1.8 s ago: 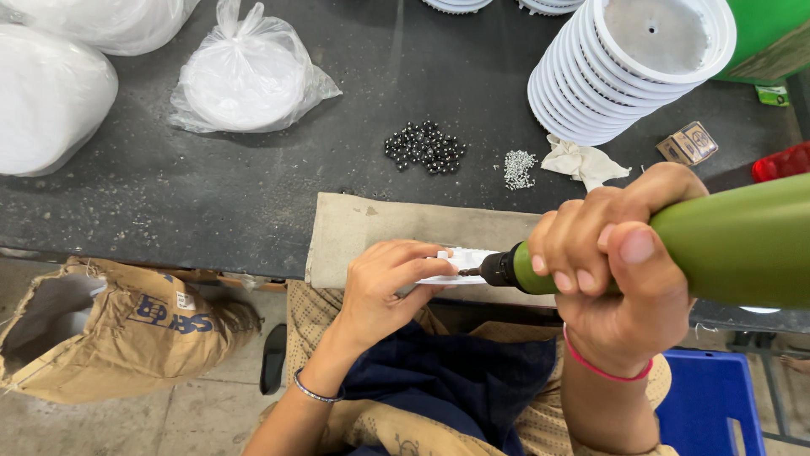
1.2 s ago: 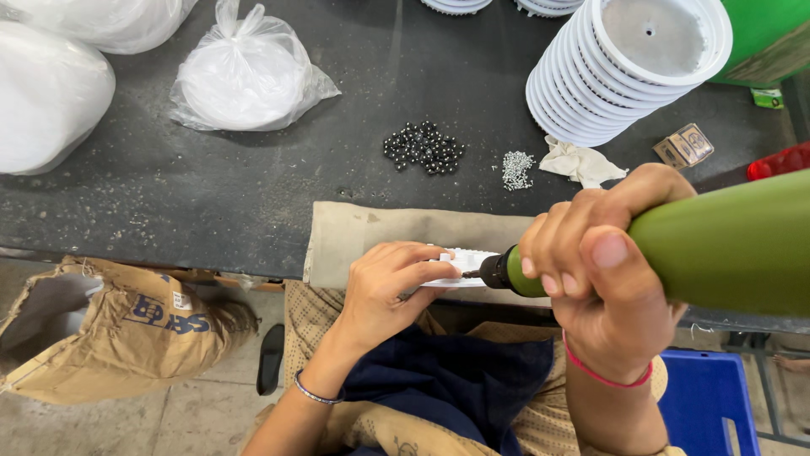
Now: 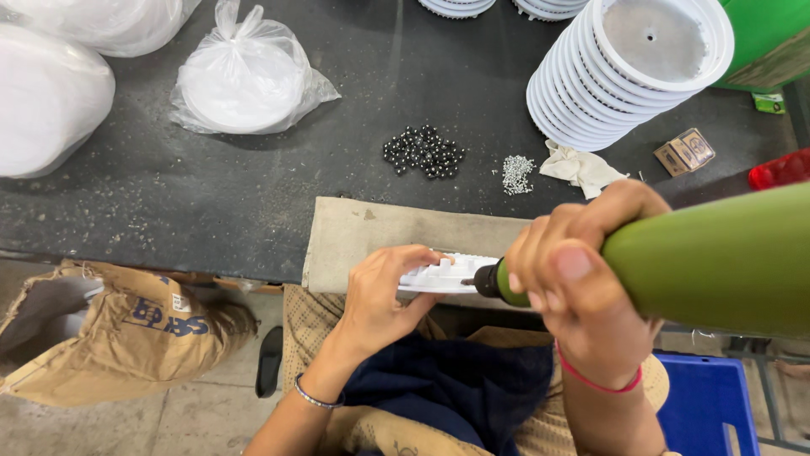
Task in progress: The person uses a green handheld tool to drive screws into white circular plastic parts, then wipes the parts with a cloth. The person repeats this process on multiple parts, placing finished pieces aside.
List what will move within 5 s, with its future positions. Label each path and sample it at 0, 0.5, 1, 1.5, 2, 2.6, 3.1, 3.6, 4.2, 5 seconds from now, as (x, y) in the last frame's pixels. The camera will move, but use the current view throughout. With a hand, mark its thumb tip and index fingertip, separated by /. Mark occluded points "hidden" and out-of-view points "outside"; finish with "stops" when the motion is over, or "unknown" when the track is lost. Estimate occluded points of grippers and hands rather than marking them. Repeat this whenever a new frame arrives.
green electric screwdriver: (652, 262) (678, 173) (749, 51) stops
white circular plastic part: (453, 274) (446, 263) (411, 260) (436, 248) (453, 287) (448, 293) (469, 291) (473, 288) (454, 298) (446, 294)
left hand: (439, 289)/(430, 255) (438, 279)/(430, 240) (385, 266)/(377, 233) (407, 268)/(381, 209) (432, 301)/(443, 279) (423, 310)/(440, 297) (444, 308)/(466, 291) (451, 305)/(469, 288) (437, 323)/(463, 312) (435, 315)/(451, 297)
right hand: (571, 245)/(581, 260) (612, 149)/(612, 181) (579, 228)/(580, 178) (469, 282)/(480, 253) (480, 300)/(472, 272) (495, 332)/(498, 286) (539, 190)/(539, 180) (531, 186)/(530, 180) (499, 326)/(490, 312) (486, 324)/(468, 313)

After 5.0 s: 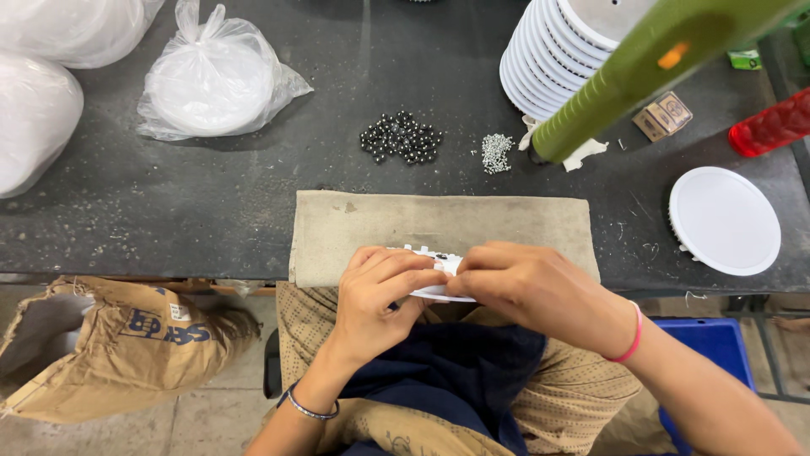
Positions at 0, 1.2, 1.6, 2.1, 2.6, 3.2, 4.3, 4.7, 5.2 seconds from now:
green electric screwdriver: (645, 70) (663, 172) (663, 229) (654, 223) (670, 222) (687, 208) (641, 201) stops
white circular plastic part: (433, 274) (445, 260) (449, 256) (446, 256) (454, 257) (443, 261) stops
left hand: (425, 295)/(438, 276) (432, 275)/(445, 253) (435, 273)/(449, 250) (432, 272)/(450, 251) (432, 273)/(446, 251) (428, 276)/(446, 257) (429, 280)/(443, 254) (429, 279)/(424, 256) (425, 279)/(423, 264)
right hand: (473, 298)/(455, 289) (681, 127)/(646, 160) (634, 213)/(614, 217) (614, 209)/(602, 214) (636, 200)/(622, 209) (618, 200)/(607, 217) (599, 190)/(591, 205) (590, 194)/(583, 208) (591, 195)/(582, 205)

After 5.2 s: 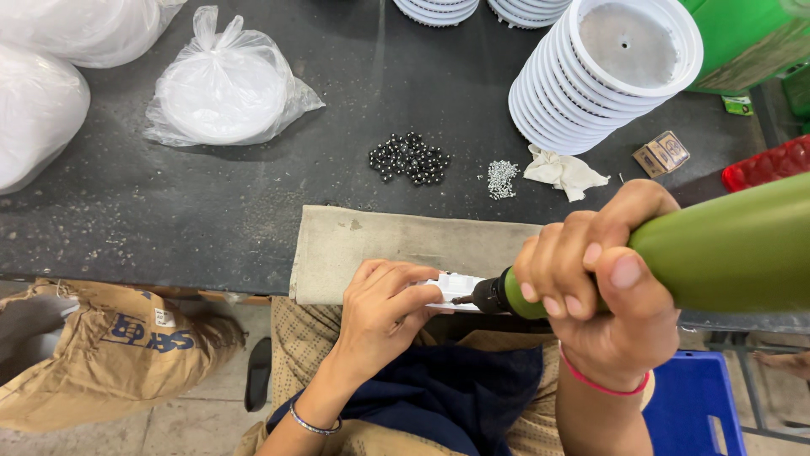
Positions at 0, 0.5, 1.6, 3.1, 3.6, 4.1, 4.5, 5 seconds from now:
green electric screwdriver: (658, 260) (649, 253) (625, 248) (653, 117) stops
white circular plastic part: (452, 290) (448, 289) (442, 286) (416, 210) (323, 183) (384, 281) (311, 328) (364, 312)
left hand: (432, 308)/(432, 294) (437, 308)/(431, 294) (437, 298)/(424, 266) (426, 197)/(417, 165) (320, 178)/(293, 142) (371, 300)/(370, 264) (306, 345)/(297, 305) (351, 329)/(347, 293)
right hand: (619, 257)/(606, 262) (606, 250)/(595, 258) (633, 228)/(611, 243) (476, 263)/(482, 257) (418, 280)/(417, 263) (443, 238)/(440, 230) (369, 202)/(367, 192) (383, 189)/(385, 186)

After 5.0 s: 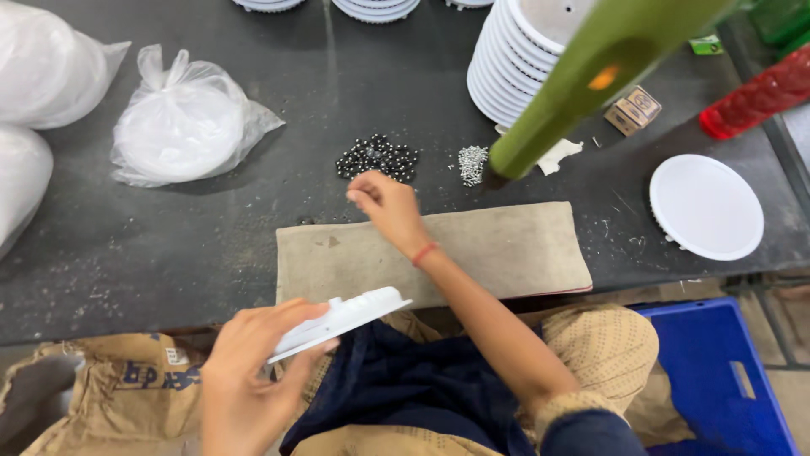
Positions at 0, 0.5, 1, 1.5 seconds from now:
white circular plastic part: (339, 323) (434, 265) (450, 276) (425, 281)
left hand: (330, 342)/(318, 307) (431, 279)/(433, 250) (424, 297)/(433, 279) (413, 305)/(428, 283)
right hand: (353, 196)/(355, 192) (505, 255)/(507, 247) (503, 271)/(497, 258) (460, 307)/(444, 294)

